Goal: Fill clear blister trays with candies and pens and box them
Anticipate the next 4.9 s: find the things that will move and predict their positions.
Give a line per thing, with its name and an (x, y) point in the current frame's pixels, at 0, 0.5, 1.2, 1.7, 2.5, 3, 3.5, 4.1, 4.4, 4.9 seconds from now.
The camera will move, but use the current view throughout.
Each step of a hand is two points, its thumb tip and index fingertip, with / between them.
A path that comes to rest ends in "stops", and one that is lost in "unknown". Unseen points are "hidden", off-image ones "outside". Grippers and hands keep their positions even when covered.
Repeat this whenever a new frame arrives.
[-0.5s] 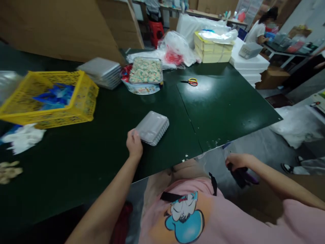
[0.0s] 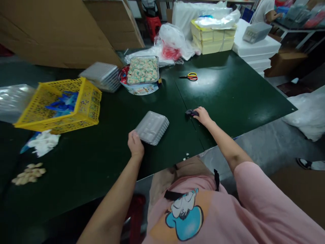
dark gray and purple cloth: (192, 114) (233, 151) (226, 147) (232, 151) (259, 109) (270, 112) (222, 110) stops
stack of clear blister trays: (152, 128) (152, 128) (159, 123) (163, 121) (163, 121) (164, 121) (170, 136) (170, 144) (166, 149) (176, 125)
left hand: (135, 134)/(137, 131) (136, 133)/(138, 130) (144, 127)/(145, 124) (148, 124)/(149, 121) (147, 124)/(149, 121) (149, 124)/(151, 121) (158, 143)/(159, 138) (154, 135)/(152, 127) (149, 137)/(152, 132) (139, 151)/(140, 145)
right hand: (195, 116)/(193, 112) (229, 149)/(224, 147) (223, 147)/(215, 143) (233, 148)/(229, 145) (259, 108)/(257, 108) (268, 114)/(272, 108) (176, 124)/(174, 118) (178, 128)/(174, 124) (172, 132)/(170, 130) (183, 124)/(187, 113)

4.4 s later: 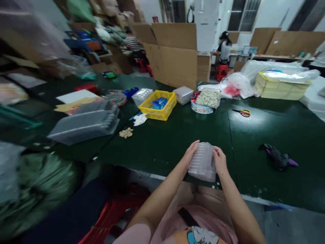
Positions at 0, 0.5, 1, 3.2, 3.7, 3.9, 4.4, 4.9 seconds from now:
stack of clear blister trays: (203, 162) (220, 146) (217, 139) (208, 159) (208, 159) (208, 159) (208, 156) (205, 154)
left hand: (198, 144)/(200, 142) (186, 151)/(187, 147) (167, 149)/(168, 146) (195, 151)/(197, 149) (195, 152)/(197, 150) (195, 152)/(197, 150) (196, 148)/(198, 144) (201, 169)/(193, 143)
right hand: (215, 150)/(213, 147) (228, 148)/(235, 140) (212, 147)/(217, 144) unknown

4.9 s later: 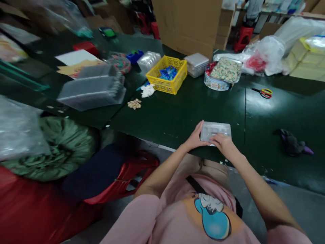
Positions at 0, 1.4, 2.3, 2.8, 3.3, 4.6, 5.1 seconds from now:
stack of clear blister trays: (216, 133) (209, 135) (206, 135) stops
clear blister tray: hidden hidden hidden (222, 147) (237, 122) (249, 118) (249, 118)
left hand: (211, 147)/(204, 121) (217, 120)/(217, 119) (219, 123)/(220, 123) (218, 121)/(218, 121) (219, 121)/(218, 121) (218, 121)/(219, 122) (216, 120)/(217, 121)
right hand: (213, 142)/(211, 141) (222, 126)/(220, 121) (226, 125)/(221, 124) (234, 136)/(231, 132) (252, 122)/(254, 121) (224, 122)/(219, 122) (228, 139)/(225, 130)

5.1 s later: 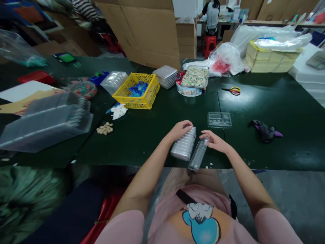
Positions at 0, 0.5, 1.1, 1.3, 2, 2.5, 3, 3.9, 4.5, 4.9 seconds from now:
clear blister tray: (199, 154) (218, 136) (219, 136) stops
right hand: (206, 144)/(201, 135) (230, 129)/(229, 128) (218, 138)/(221, 131) (227, 132)/(225, 131) (197, 135)/(194, 128) (195, 137)/(194, 131) (195, 138)/(195, 132) (196, 136)/(195, 132) (226, 148)/(225, 145) (230, 145)/(231, 143)

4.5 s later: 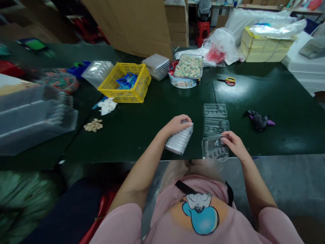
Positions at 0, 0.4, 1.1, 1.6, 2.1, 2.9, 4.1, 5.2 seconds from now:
clear blister tray: (215, 110) (215, 110) (215, 100) (213, 93) stops
clear blister tray: (216, 127) (216, 127) (216, 113) (215, 105) stops
clear blister tray: (215, 148) (215, 143) (214, 131) (216, 123) (218, 120) stops
right hand: (222, 139)/(221, 136) (226, 136)/(227, 134) (223, 128)/(228, 122) (220, 129)/(225, 117) (195, 128)/(191, 121) (194, 125)/(191, 124) (195, 130)/(194, 129) (218, 141)/(221, 133)

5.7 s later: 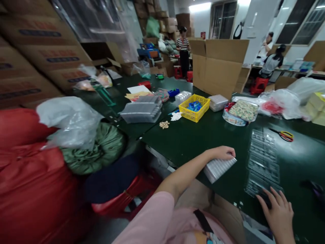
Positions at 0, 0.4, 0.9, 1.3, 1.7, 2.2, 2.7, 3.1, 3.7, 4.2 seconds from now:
stack of clear blister trays: (220, 167) (220, 167) (213, 163) (213, 161) (214, 161) (215, 161) (215, 162) (216, 159) (215, 159) (230, 150)
clear blister tray: hidden hidden hidden hidden hidden hidden hidden (239, 198) (298, 176) (297, 158)
left hand: (232, 158)/(235, 158) (232, 167)/(229, 149) (221, 164)/(221, 150) (221, 159)/(225, 152) (220, 157)/(226, 152) (220, 157)/(226, 152) (221, 157)/(225, 151) (222, 158)/(225, 150) (221, 157)/(223, 148) (235, 149)/(238, 143)
right hand: (259, 199)/(261, 190) (240, 177)/(244, 166) (226, 163)/(229, 157) (226, 163)/(226, 157) (227, 164)/(228, 159) (228, 163)/(229, 159) (228, 169)/(230, 165) (257, 197)/(255, 192) (319, 178)/(314, 178) (320, 161)/(318, 162)

